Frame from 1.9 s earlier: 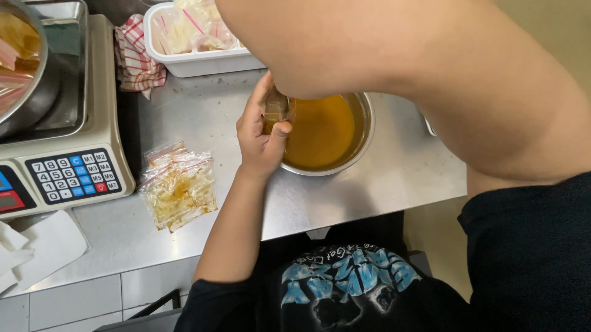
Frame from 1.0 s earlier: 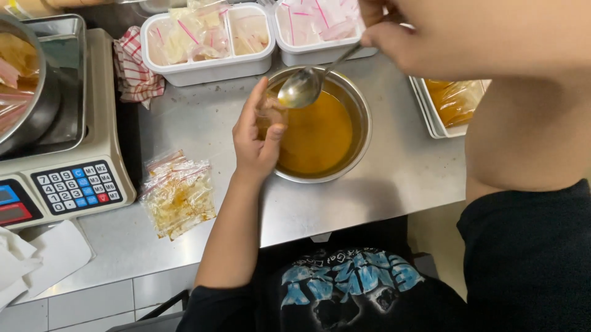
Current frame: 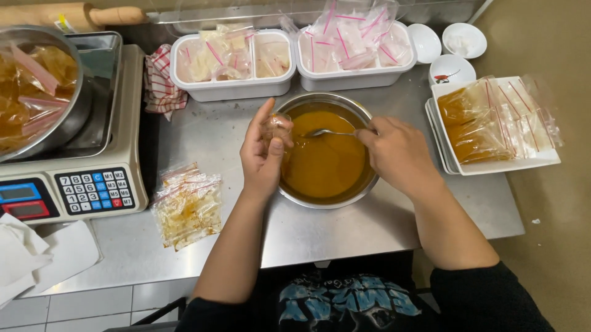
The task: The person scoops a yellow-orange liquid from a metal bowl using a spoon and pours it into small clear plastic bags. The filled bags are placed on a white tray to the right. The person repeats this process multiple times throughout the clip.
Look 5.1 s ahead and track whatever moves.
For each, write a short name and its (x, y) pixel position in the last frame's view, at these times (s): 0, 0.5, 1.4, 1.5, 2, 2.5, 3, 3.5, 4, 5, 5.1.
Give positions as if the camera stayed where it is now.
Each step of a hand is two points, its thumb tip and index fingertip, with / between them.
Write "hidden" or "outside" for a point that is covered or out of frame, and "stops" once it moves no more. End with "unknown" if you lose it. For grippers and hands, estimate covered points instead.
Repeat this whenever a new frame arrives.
metal spoon: (340, 134) (342, 166) (353, 145) (352, 147) (339, 149) (348, 152) (363, 141) (353, 134) (364, 143) (381, 130) (384, 130)
small clear plastic bag: (278, 134) (269, 136) (267, 139) (269, 137) (269, 138) (264, 137) (265, 138) (264, 140) (264, 136) (270, 139) (271, 140)
left hand: (278, 136)/(268, 101) (267, 136)/(255, 101) (267, 141)/(255, 101) (269, 142)/(257, 101) (270, 143)/(257, 102) (264, 143)/(251, 101) (261, 144)/(247, 102) (260, 145)/(248, 104) (257, 145)/(248, 101) (263, 145)/(253, 103) (265, 145)/(255, 103)
right hand: (372, 138)/(364, 140) (374, 164)/(366, 167) (391, 153)/(379, 148) (388, 154)/(377, 150) (377, 153)/(366, 151) (384, 155)/(373, 153) (397, 145)/(386, 145) (395, 147)/(385, 145) (388, 144)/(382, 146) (411, 131)/(414, 135) (414, 131)/(417, 135)

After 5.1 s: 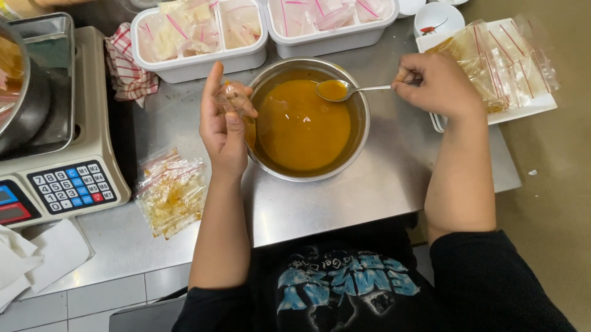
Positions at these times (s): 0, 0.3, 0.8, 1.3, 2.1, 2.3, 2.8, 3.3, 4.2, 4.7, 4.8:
metal spoon: (367, 89) (371, 89) (377, 89) (377, 90) (376, 91) (376, 91) (374, 91) (361, 76) (338, 74) (324, 80) (317, 82)
small clear plastic bag: (238, 107) (240, 106) (250, 107) (251, 107) (249, 109) (251, 108) (251, 107) (267, 111) (274, 116) stops
left hand: (230, 113)/(216, 68) (233, 112)/(220, 68) (253, 113)/(232, 68) (254, 114)/(232, 69) (254, 114)/(231, 70) (255, 114)/(232, 69) (261, 114)/(231, 68) (276, 122)/(255, 74) (281, 125)/(264, 76) stops
right hand: (399, 86)/(402, 90) (404, 87)/(405, 90) (409, 88)/(411, 91) (409, 88)/(414, 92) (409, 89)/(412, 93) (409, 89)/(412, 93) (405, 87)/(408, 86) (402, 64)/(407, 68) (377, 57)/(386, 61) (360, 62)/(369, 65) (349, 62)/(359, 64)

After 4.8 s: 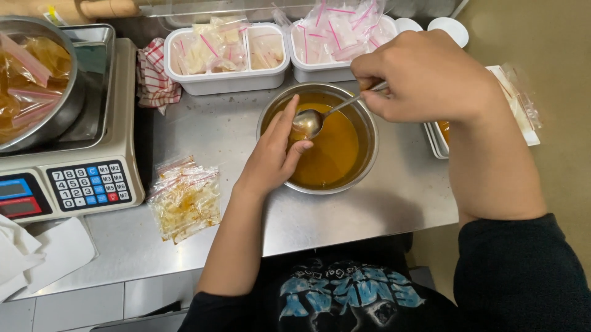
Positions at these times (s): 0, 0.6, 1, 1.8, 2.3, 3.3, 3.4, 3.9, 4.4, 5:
metal spoon: (344, 105) (308, 109) (293, 113) (295, 107) (367, 60) (351, 110) (359, 118) (335, 153) (324, 115) (340, 123)
small clear plastic bag: (298, 132) (293, 126) (288, 124) (290, 121) (279, 117) stops
left hand: (308, 140)/(296, 97) (304, 136)/(284, 92) (301, 129)/(280, 88) (302, 134)/(280, 90) (284, 123)/(263, 86) (286, 122)/(264, 85) (286, 123)/(265, 84) (284, 122)/(263, 84) (284, 122)/(264, 84) (279, 122)/(264, 85)
right hand: (374, 91)/(382, 93) (349, 86)/(348, 92) (330, 87)/(335, 95) (340, 73)/(341, 78) (411, 39)/(421, 49) (379, 110)/(378, 114) (391, 118)/(389, 121) (369, 147)/(364, 151) (350, 110)/(344, 114) (367, 120)/(359, 120)

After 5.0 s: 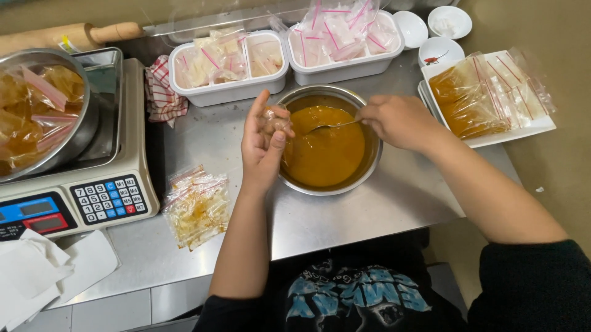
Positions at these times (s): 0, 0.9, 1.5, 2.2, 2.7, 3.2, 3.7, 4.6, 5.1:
metal spoon: (343, 124) (368, 128) (339, 107) (337, 150) (355, 143) (334, 107) (361, 109) (368, 118) (394, 124)
right hand: (370, 120)/(361, 120) (392, 118)/(388, 120) (362, 101)/(358, 103) (362, 138)/(355, 140) (382, 132)/(374, 137) (359, 99)/(357, 106) (392, 110)/(384, 114) (392, 121)/(396, 117) (420, 126)/(423, 121)

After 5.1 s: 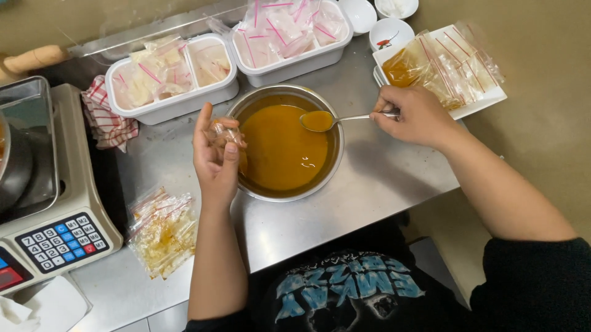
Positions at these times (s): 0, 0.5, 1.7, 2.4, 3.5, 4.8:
metal spoon: (351, 118) (361, 117) (317, 109) (307, 111) (276, 126) (262, 70)
small clear plastic bag: (229, 141) (230, 141) (240, 147) (242, 151) (252, 152) (226, 147)
left hand: (232, 141)/(205, 107) (234, 141)/(207, 107) (253, 154)/(226, 113) (255, 163)/(233, 117) (266, 159)/(238, 116) (227, 153)/(210, 111)
right hand: (377, 117)/(379, 112) (389, 115)/(390, 111) (351, 98)/(356, 96) (339, 98)/(343, 95) (301, 104)/(312, 97) (290, 26)/(308, 34)

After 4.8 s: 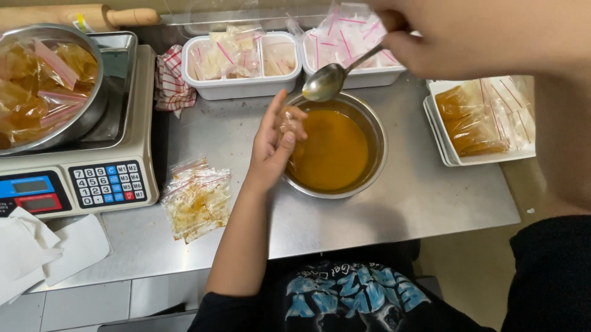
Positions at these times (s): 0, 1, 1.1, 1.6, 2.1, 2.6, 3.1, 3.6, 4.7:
metal spoon: (358, 62) (348, 125) (351, 119) (379, 136) (334, 148) (345, 109) (347, 110) (349, 113) (381, 110)
left hand: (292, 131)/(283, 92) (293, 126)/(272, 86) (291, 125)/(271, 87) (289, 124)/(269, 87) (286, 123)/(264, 86) (288, 123)/(265, 86) (289, 122)/(267, 85) (287, 122)/(266, 85) (297, 127)/(274, 86)
right hand: (397, 29)/(413, 38) (375, 126)/(369, 129) (379, 123)/(371, 125) (415, 142)/(407, 142) (365, 141)/(355, 146) (370, 110)/(364, 113) (371, 109)/(366, 113) (368, 114)/(373, 109) (404, 112)/(414, 107)

